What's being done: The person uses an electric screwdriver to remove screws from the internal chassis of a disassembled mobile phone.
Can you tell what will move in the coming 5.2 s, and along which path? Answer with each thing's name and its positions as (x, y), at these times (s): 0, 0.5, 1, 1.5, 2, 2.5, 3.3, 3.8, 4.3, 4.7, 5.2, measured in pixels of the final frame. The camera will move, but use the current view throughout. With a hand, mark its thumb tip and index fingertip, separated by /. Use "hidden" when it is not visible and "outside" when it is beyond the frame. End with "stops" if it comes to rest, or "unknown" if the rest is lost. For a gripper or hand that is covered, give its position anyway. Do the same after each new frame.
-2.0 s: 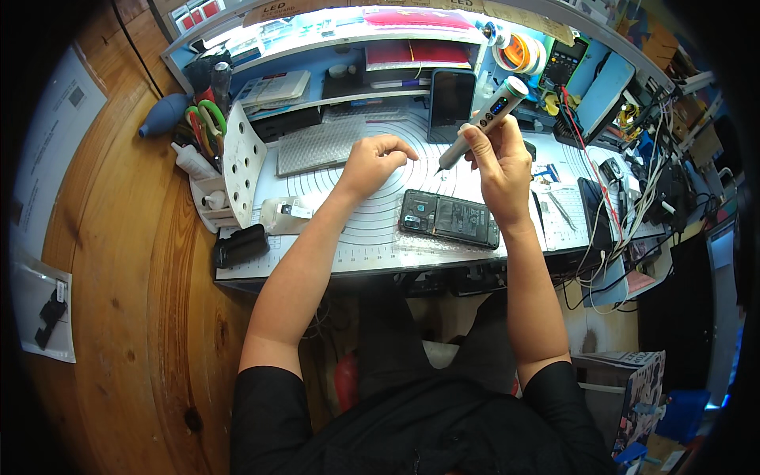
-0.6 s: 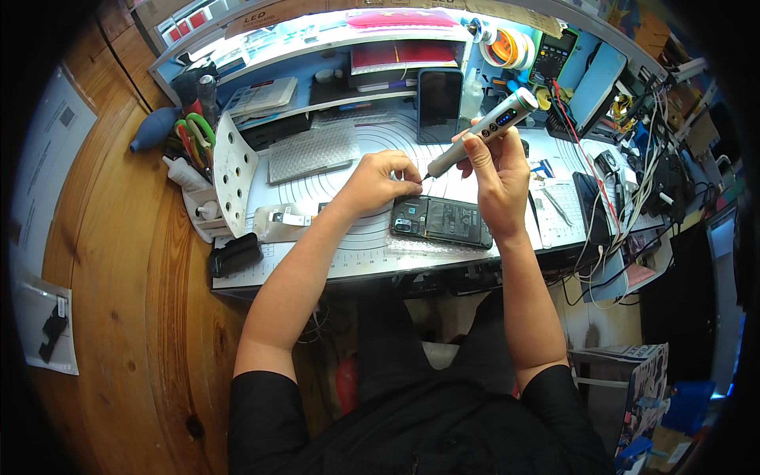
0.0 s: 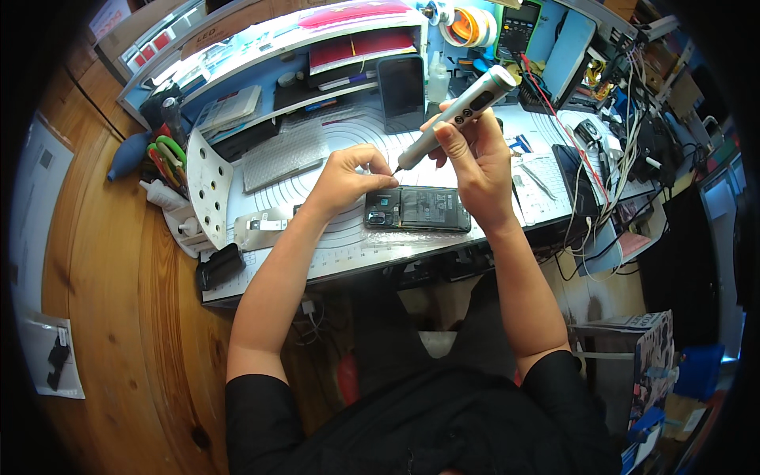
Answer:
silver electric screwdriver: (455, 118) (501, 145) (501, 146) (491, 146) (489, 149) (499, 151) (523, 152) (523, 154) (522, 152) (528, 149) (528, 146)
left hand: (393, 187)/(389, 179) (383, 157)/(385, 144) (375, 150)/(378, 143) (383, 160)/(391, 146) (394, 164)/(414, 144) (405, 165)/(424, 142) (434, 186)/(447, 151) (436, 186)/(448, 151) (435, 185)/(447, 151) (431, 179)/(441, 148) (428, 172)/(435, 147)
right hand: (443, 127)/(442, 110) (484, 154)/(489, 141) (485, 155)/(490, 142) (477, 158)/(484, 143) (477, 161)/(484, 144) (482, 164)/(487, 155) (517, 155)/(516, 138) (516, 158)/(517, 140) (517, 157)/(514, 138) (518, 151)/(517, 140) (516, 146)/(519, 148)

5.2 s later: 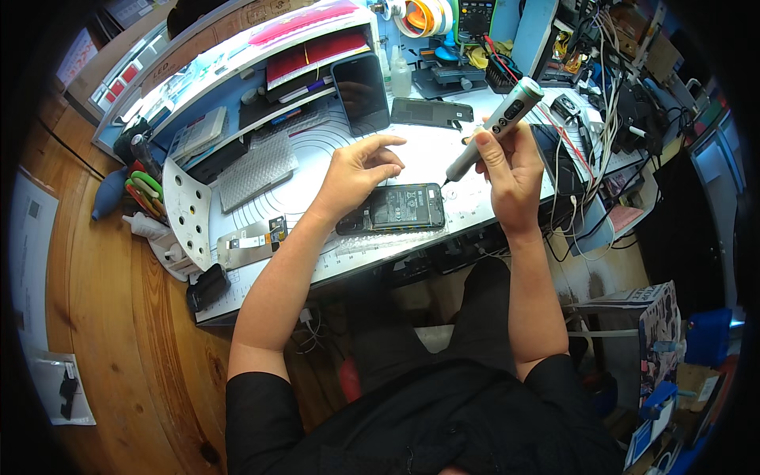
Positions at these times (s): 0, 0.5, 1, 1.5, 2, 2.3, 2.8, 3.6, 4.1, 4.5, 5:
silver electric screwdriver: (493, 131) (469, 125) (458, 121) (460, 125) (476, 130) (481, 127) (476, 128) (477, 131) (468, 134) (466, 134) (475, 133)
left hand: (397, 170)/(402, 144) (395, 174)/(403, 143) (398, 185)/(409, 151) (398, 186)/(410, 154) (406, 194)/(421, 159) (407, 193)/(419, 156) (406, 194)/(419, 157) (359, 145)/(360, 130) (376, 172)/(389, 152) stops
right hand: (479, 133)/(484, 134) (455, 134)/(460, 130) (443, 136)/(447, 125) (445, 135)/(452, 134) (467, 137)/(465, 117) (471, 134)/(469, 116) (471, 132)/(467, 114) (462, 140)/(466, 133) (452, 144)/(458, 136) (452, 147)/(457, 139) (463, 142)/(466, 133)

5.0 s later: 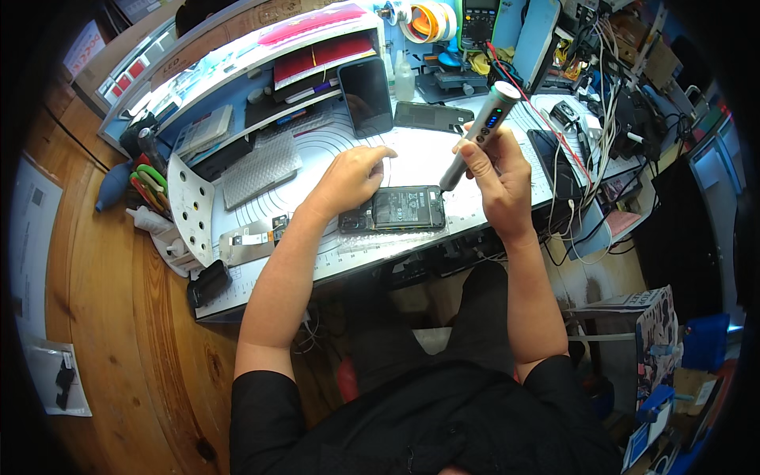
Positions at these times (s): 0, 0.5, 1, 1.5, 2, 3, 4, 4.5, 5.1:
silver electric screwdriver: (477, 137) (491, 137) (486, 139) (490, 137) (494, 134) (491, 129) (482, 127) (478, 122) (467, 122)
left hand: (378, 173)/(395, 154) (380, 160)/(392, 141) (408, 183)/(417, 158) (408, 181)/(415, 154) (408, 183)/(416, 155) (408, 179)/(413, 150) (409, 183)/(416, 157) (394, 156)/(397, 134) (375, 165)/(381, 145)
right hand: (466, 145)/(469, 136) (482, 142)/(483, 125) (481, 142)/(481, 124) unknown

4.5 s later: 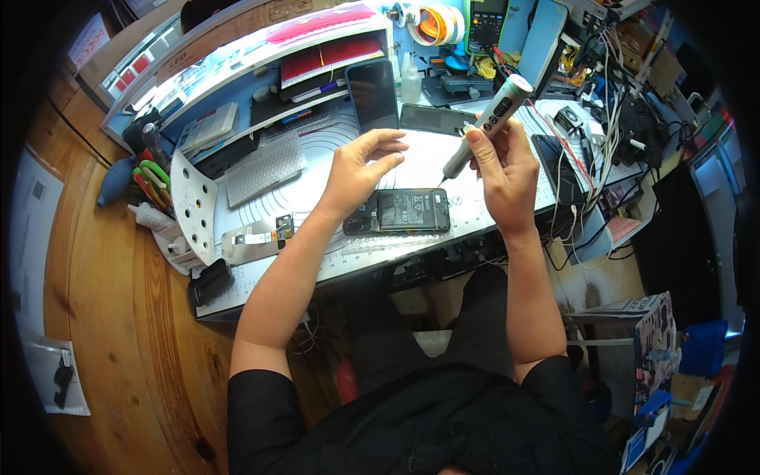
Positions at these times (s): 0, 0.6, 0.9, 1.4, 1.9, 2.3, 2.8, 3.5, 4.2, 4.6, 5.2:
silver electric screwdriver: (486, 127) (474, 126) (473, 126) (458, 121) (460, 122) (459, 123) (467, 123) (494, 124) (488, 130) (489, 147) (479, 148)
left hand: (399, 158)/(403, 136) (380, 167)/(386, 147) (381, 168)/(392, 151) (386, 168)/(396, 157) (390, 168)/(404, 157) (388, 162)/(403, 143) (404, 172)/(412, 145) (409, 173)/(414, 143) (414, 180)/(423, 154) (392, 144)/(395, 134) (383, 163)/(387, 147)
right hand: (471, 132)/(478, 128) (460, 133)/(468, 127) (459, 134)/(465, 125) (445, 129)/(451, 119) (447, 131)/(452, 122) (446, 132)/(452, 124) (457, 131)/(460, 121) (494, 124)/(491, 110) (476, 136)/(478, 125) (472, 155)/(480, 150) (464, 159)/(472, 155)

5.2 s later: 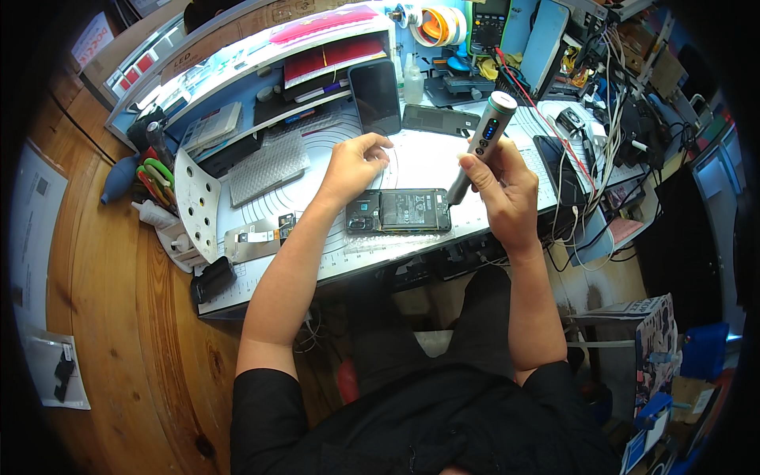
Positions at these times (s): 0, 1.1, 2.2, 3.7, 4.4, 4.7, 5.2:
silver electric screwdriver: (480, 148) (496, 148) (497, 156) (471, 172) (471, 172) (489, 167) (515, 162)
left hand: (385, 163)/(389, 147) (406, 177)/(419, 156) (406, 168)/(422, 149) (383, 172)/(397, 144) (404, 175)/(410, 144) (409, 183)/(418, 151) (412, 191)/(424, 157)
right hand: (465, 159)/(472, 156) (487, 152)/(488, 144) (483, 165)/(486, 146) (452, 193)/(457, 173) (452, 194)/(459, 172) (469, 182)/(476, 167) (513, 164)/(514, 139)

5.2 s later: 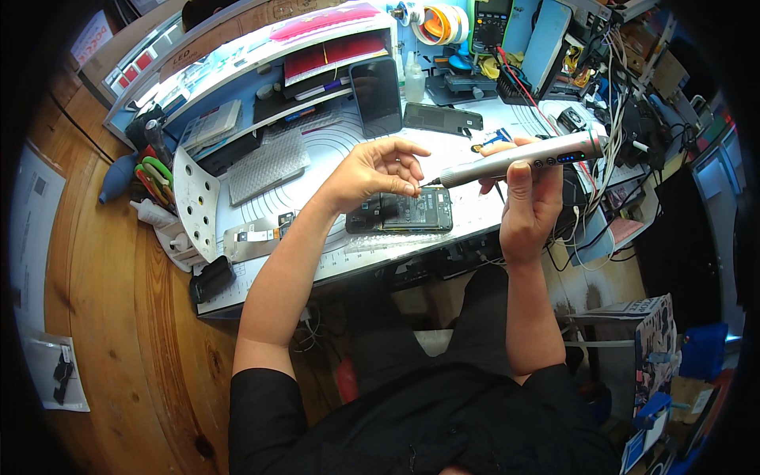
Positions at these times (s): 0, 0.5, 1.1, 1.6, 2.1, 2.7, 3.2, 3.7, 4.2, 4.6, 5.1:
silver electric screwdriver: (518, 162) (508, 159) (507, 164) (497, 172) (491, 174) (489, 175) (492, 184) (519, 122) (510, 138) (521, 148) (521, 148)
left hand: (414, 190)/(425, 155) (413, 187)/(424, 153) (406, 157)/(409, 132) (399, 145)/(404, 133) (398, 144)/(403, 134) (410, 199)/(415, 174) (411, 201)/(413, 176) (404, 168)/(402, 151) (335, 113)/(335, 111) (287, 154)/(287, 146) (196, 278)/(192, 269)
right hand: (516, 164)/(517, 139) (498, 167)/(499, 139) (486, 177)/(491, 157) (477, 185)/(484, 169) (470, 189)/(478, 174) (468, 193)/(475, 176) (469, 199)/(480, 180) (513, 130)/(527, 134) (496, 134)/(506, 124) (461, 162)/(465, 152) (458, 163)/(462, 156)

